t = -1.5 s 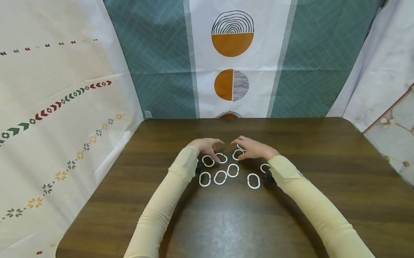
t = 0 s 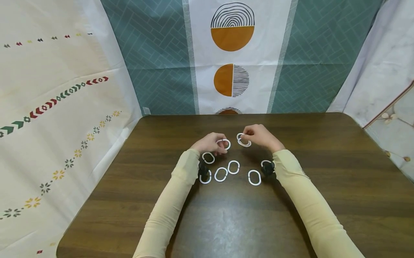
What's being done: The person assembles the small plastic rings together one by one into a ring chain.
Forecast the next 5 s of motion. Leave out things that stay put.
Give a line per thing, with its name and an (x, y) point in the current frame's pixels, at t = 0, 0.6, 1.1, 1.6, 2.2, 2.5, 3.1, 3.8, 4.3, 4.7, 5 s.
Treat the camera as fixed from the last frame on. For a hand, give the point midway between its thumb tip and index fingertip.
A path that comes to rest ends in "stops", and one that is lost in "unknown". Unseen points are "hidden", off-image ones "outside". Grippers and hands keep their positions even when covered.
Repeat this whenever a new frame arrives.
white plastic ring: (223, 145) (229, 137) (229, 136) (230, 137) (232, 137) (232, 137) (234, 137) (229, 132) stops
white plastic ring: (244, 138) (241, 127) (238, 129) (239, 130) (239, 131) (238, 131) (239, 127) (232, 124) stops
left hand: (225, 149) (229, 143) (228, 142) (229, 142) (232, 142) (232, 142) (231, 142) (225, 127) (226, 131) stops
right hand: (241, 138) (241, 122) (238, 123) (239, 124) (241, 125) (240, 125) (240, 122) (235, 125) stops

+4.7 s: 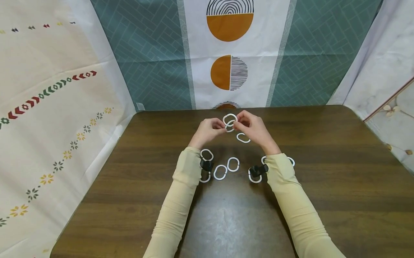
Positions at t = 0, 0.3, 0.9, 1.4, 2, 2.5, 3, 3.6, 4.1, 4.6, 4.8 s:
white plastic ring: (230, 126) (230, 129) (223, 135) (229, 137) (230, 143) (229, 143) (228, 140) (228, 141) (229, 144) (223, 139) (226, 141)
white plastic ring: (230, 120) (231, 120) (226, 127) (227, 130) (228, 134) (227, 134) (225, 133) (227, 134) (224, 140) (221, 133) (223, 131)
white plastic ring: (243, 138) (243, 138) (243, 138) (245, 139) (244, 138) (243, 132) (238, 128) (231, 130) stops
right hand: (233, 123) (234, 123) (236, 134) (242, 145) (246, 137) (244, 127) (238, 124) (230, 127) stops

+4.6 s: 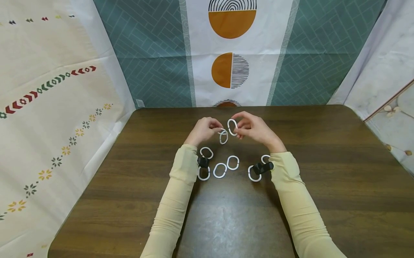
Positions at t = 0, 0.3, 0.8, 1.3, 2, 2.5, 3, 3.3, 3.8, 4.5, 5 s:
white plastic ring: (224, 138) (227, 139) (229, 134) (230, 135) (228, 142) (226, 142) (225, 138) (227, 144) (227, 140) (227, 144) (229, 145)
white plastic ring: (221, 131) (224, 130) (227, 128) (228, 128) (230, 133) stops
white plastic ring: (232, 127) (232, 126) (233, 126) (232, 126) (232, 122) (232, 123) (227, 124) stops
white plastic ring: (233, 163) (233, 163) (233, 163) (233, 163) (233, 163) (233, 163) (233, 163) (233, 163) (235, 164) (231, 145) (234, 129)
left hand: (220, 129) (219, 127) (220, 127) (221, 127) (224, 126) (223, 125) (220, 122) (219, 121) (218, 121) (217, 121) (218, 124)
right hand: (231, 125) (231, 124) (231, 124) (230, 124) (233, 124) (231, 127) (235, 139) (230, 155) (232, 159) (231, 141) (235, 127)

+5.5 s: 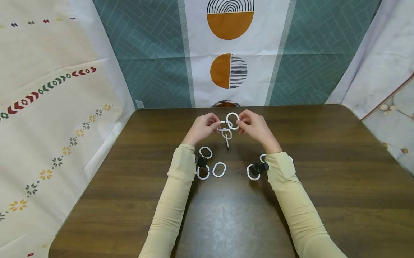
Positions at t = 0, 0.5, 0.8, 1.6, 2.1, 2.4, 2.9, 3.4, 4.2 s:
white plastic ring: (226, 134) (229, 133) (230, 134) (228, 135) (224, 143) (229, 144) (226, 139) stops
white plastic ring: (224, 126) (226, 125) (229, 125) (228, 128) (226, 135) (226, 134) (225, 131) stops
right hand: (236, 122) (236, 121) (235, 120) (230, 123) (233, 121) (233, 123) (234, 121) (250, 121) (263, 157)

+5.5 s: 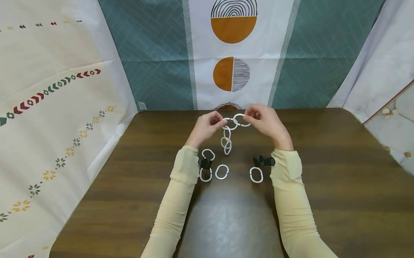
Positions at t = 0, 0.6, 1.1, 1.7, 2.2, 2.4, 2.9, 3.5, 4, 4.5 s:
white plastic ring: (228, 148) (235, 147) (235, 146) (235, 150) (235, 150) (235, 150) (237, 149) (236, 149) (234, 150) (232, 147)
white plastic ring: (227, 133) (231, 131) (232, 130) (230, 138) (231, 139) (231, 141) (226, 145) (228, 140) (228, 136) (228, 132)
white plastic ring: (230, 124) (229, 123) (231, 122) (230, 129) (230, 132) (230, 132) (227, 135) (227, 131) (228, 125) (227, 122)
white plastic ring: (242, 120) (237, 117) (235, 117) (235, 117) (235, 120) (235, 121) (232, 126) (230, 121) (230, 115) (229, 112)
right hand: (244, 116) (240, 119) (237, 121) (234, 123) (233, 128) (232, 128) (233, 129) (237, 125) (265, 138) (281, 160)

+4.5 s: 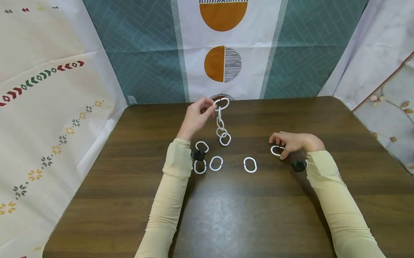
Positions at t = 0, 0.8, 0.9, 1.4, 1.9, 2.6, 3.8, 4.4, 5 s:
white plastic ring: (225, 140) (225, 142) (225, 142) (224, 142) (224, 142) (224, 142) (232, 146) (232, 146) hidden
white plastic ring: (221, 133) (221, 136) (221, 136) (222, 138) (222, 139) (221, 139) (227, 141) (227, 142) hidden
white plastic ring: (221, 125) (221, 128) (222, 129) (222, 130) (222, 132) (220, 132) (235, 140) (230, 139) hidden
white plastic ring: (219, 115) (221, 119) (222, 119) (221, 121) (221, 122) (220, 122) (234, 133) (225, 131) (219, 131)
white plastic ring: (221, 104) (224, 109) (224, 109) (224, 111) (224, 111) (222, 112) (233, 124) (222, 122) (219, 122)
white plastic ring: (279, 150) (282, 148) (280, 147) (246, 114) (232, 101) (226, 105) (233, 114) (220, 111) (218, 110)
left hand: (213, 106) (216, 110) (216, 110) (217, 111) (216, 112) (216, 112) (222, 115) (216, 113) (213, 112)
right hand: (274, 151) (273, 150) (272, 147) (248, 113) (234, 107) (227, 113) (231, 110) (223, 119) (214, 159)

